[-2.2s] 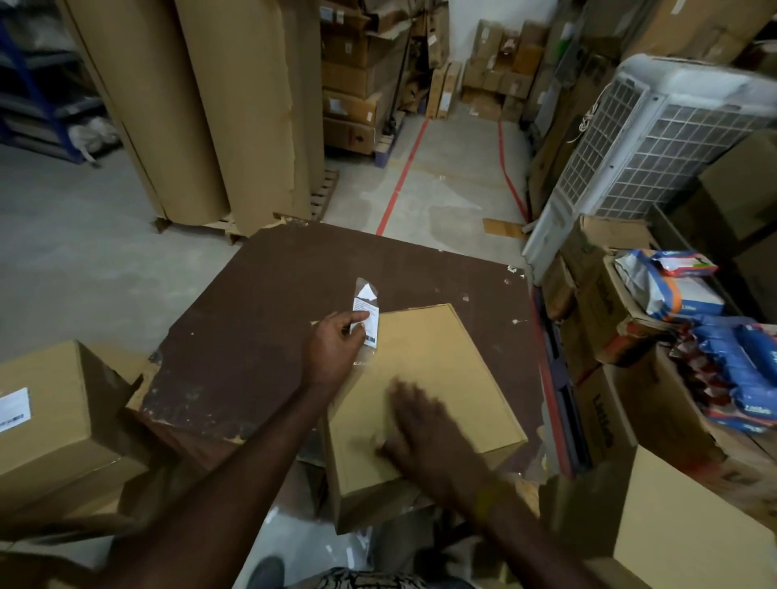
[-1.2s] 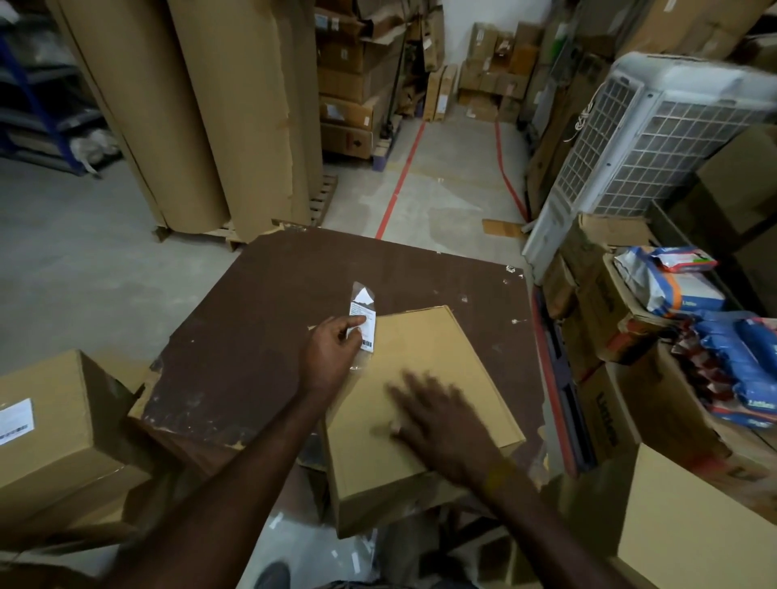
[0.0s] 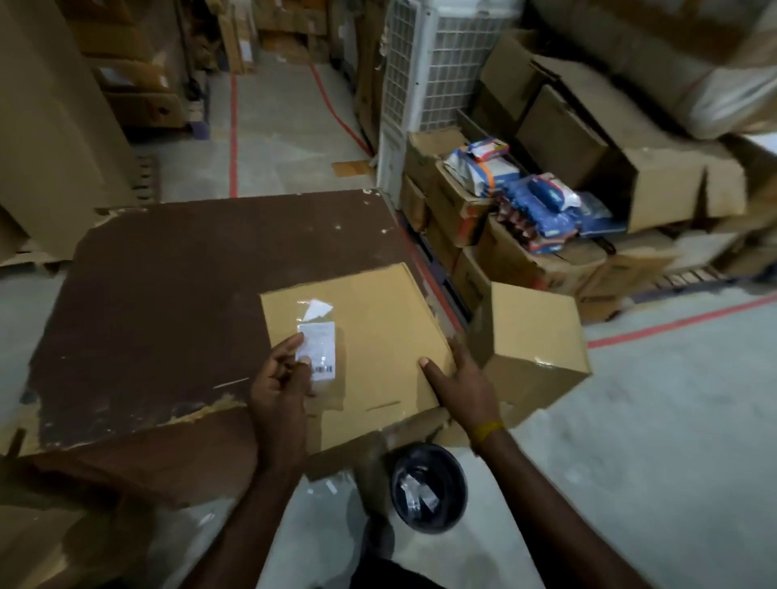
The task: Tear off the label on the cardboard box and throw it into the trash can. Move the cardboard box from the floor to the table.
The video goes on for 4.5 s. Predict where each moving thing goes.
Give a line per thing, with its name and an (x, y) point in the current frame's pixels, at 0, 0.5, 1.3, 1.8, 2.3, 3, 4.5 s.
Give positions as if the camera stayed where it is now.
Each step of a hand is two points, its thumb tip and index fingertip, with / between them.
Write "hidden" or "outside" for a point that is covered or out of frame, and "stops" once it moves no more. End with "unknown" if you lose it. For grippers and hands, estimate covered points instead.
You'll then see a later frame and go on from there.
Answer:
brown cardboard box: (358, 358) (553, 483) (543, 492) (515, 495) (515, 495) (515, 495) hidden
torn white barcode label with tape: (316, 346) (561, 472) (550, 469) (498, 493) (443, 489) (424, 511) hidden
left hand: (304, 362)/(302, 339) (534, 478)/(548, 464) (530, 481)/(532, 466) (483, 508)/(480, 496) (439, 499)/(432, 492) (379, 577)/(370, 562) outside
right hand: (423, 359)/(444, 342) (624, 525)/(647, 524) (578, 514)/(590, 511) (498, 506)/(497, 503) (448, 496)/(450, 502) (388, 565)/(385, 557) outside

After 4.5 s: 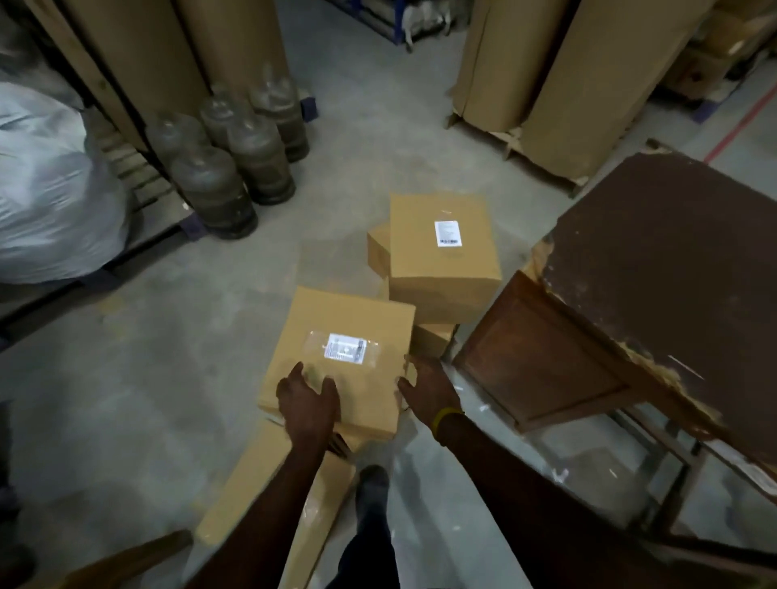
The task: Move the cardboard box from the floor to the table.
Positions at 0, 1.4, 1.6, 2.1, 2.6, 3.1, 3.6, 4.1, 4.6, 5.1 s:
brown cardboard box: (340, 362) outside outside outside outside outside outside outside stops
white barcode label with clear tape: (346, 349) outside outside outside outside stops
left hand: (329, 380)/(300, 370) outside outside outside outside outside outside outside outside outside
right hand: (398, 381)/(406, 358) outside outside outside outside outside outside outside outside outside

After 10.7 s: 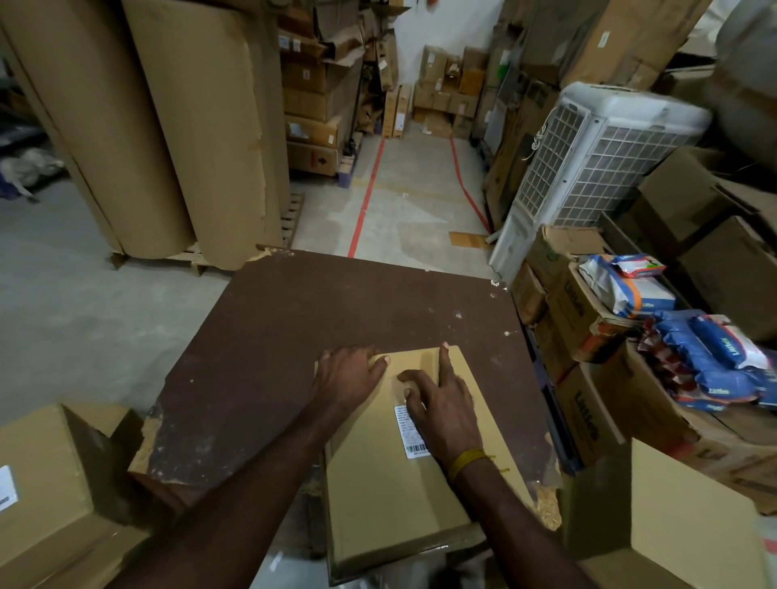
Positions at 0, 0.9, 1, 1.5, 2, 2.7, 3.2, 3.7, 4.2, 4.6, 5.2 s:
left hand: (384, 355)/(374, 353) (385, 355)/(375, 352) (385, 355)/(375, 353) (385, 355)/(375, 351) (386, 355)/(375, 350) (384, 357)/(373, 353) (385, 356)/(374, 350) (385, 356)/(375, 352) (385, 353)/(376, 349) (383, 352)/(380, 346) (417, 411)/(405, 390)
right hand: (414, 391)/(405, 379) (413, 390)/(408, 380) (415, 390)/(411, 384) (412, 390)/(405, 376) (413, 390)/(406, 378) (413, 389)/(403, 380) (412, 390)/(404, 374) (413, 390)/(409, 382) (417, 380)/(413, 379) (422, 382)/(416, 386) (437, 370)/(430, 367)

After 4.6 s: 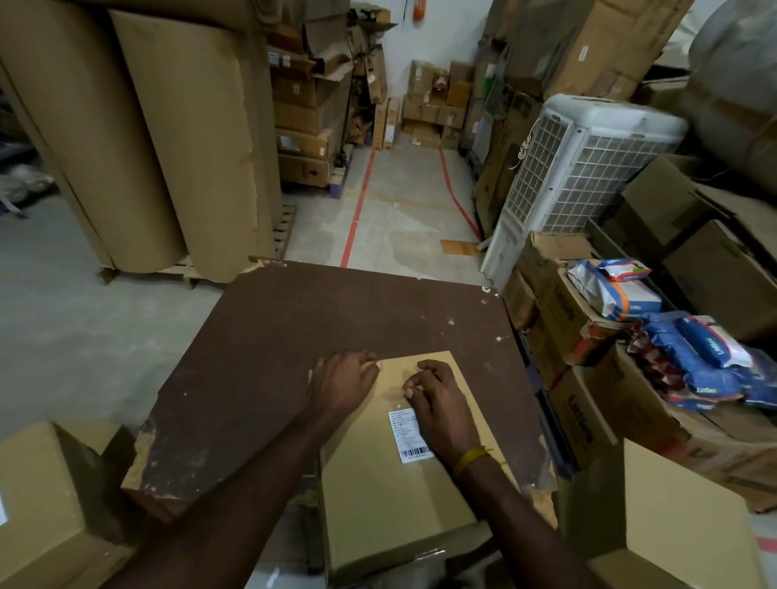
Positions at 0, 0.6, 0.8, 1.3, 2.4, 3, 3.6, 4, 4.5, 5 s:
white barcode label with clear tape: (410, 434) (417, 432) (416, 428) (412, 422) (372, 375) (372, 382) stops
left hand: (376, 359)/(373, 353) (409, 416)/(398, 395) (413, 419)/(404, 428) (398, 415)/(398, 421) (369, 361)/(373, 358) (365, 366)/(371, 365) stops
right hand: (415, 388)/(409, 391) (428, 375)/(422, 372) (429, 372)/(423, 365) (444, 381)/(429, 374) (398, 476)/(402, 424) (400, 480)/(403, 436) (399, 457)/(401, 410) (400, 481)/(404, 439) (413, 493)/(406, 434) (412, 492)/(403, 434)

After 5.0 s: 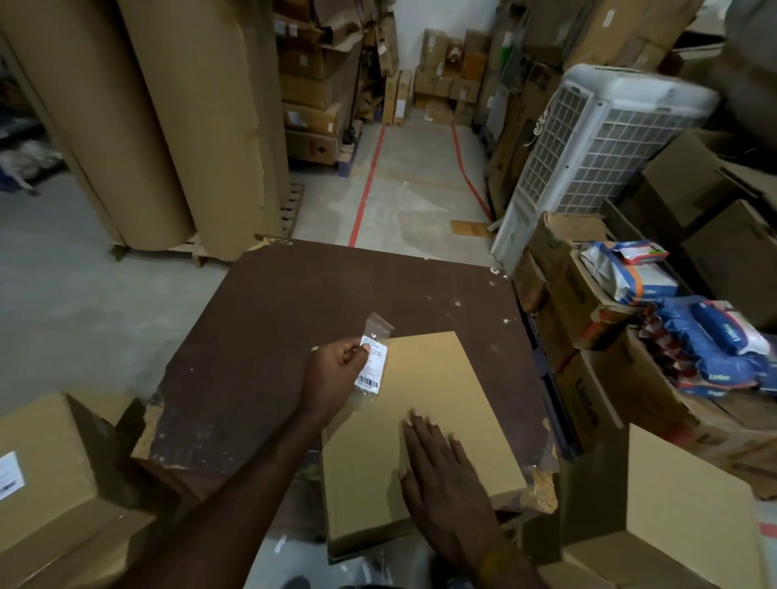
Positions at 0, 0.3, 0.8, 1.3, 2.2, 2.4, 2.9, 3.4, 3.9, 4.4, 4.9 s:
brown cardboard box: (415, 436) (415, 436) (415, 436) (415, 436) (415, 436) (413, 437) (403, 434) (399, 432) (404, 497) outside outside
white barcode label with clear tape: (370, 364) (372, 360) (372, 360) (374, 359) (371, 362) (369, 363) (373, 356) (364, 412) (369, 522) outside outside
left hand: (364, 349)/(373, 347) (367, 345)/(374, 342) (367, 344)/(372, 341) (368, 344)/(373, 342) (366, 347)/(374, 342) (365, 349)/(372, 344) (369, 341)/(363, 362) (349, 403)/(351, 415) (351, 508)/(359, 518) outside outside
right hand: (409, 470)/(403, 413) (402, 410)/(404, 370) (400, 407)/(401, 366) (401, 403)/(402, 364) (402, 427)/(400, 384) (397, 428)/(397, 386) (436, 383)/(456, 355) (450, 417)/(478, 383) (469, 519)/(508, 475) outside outside

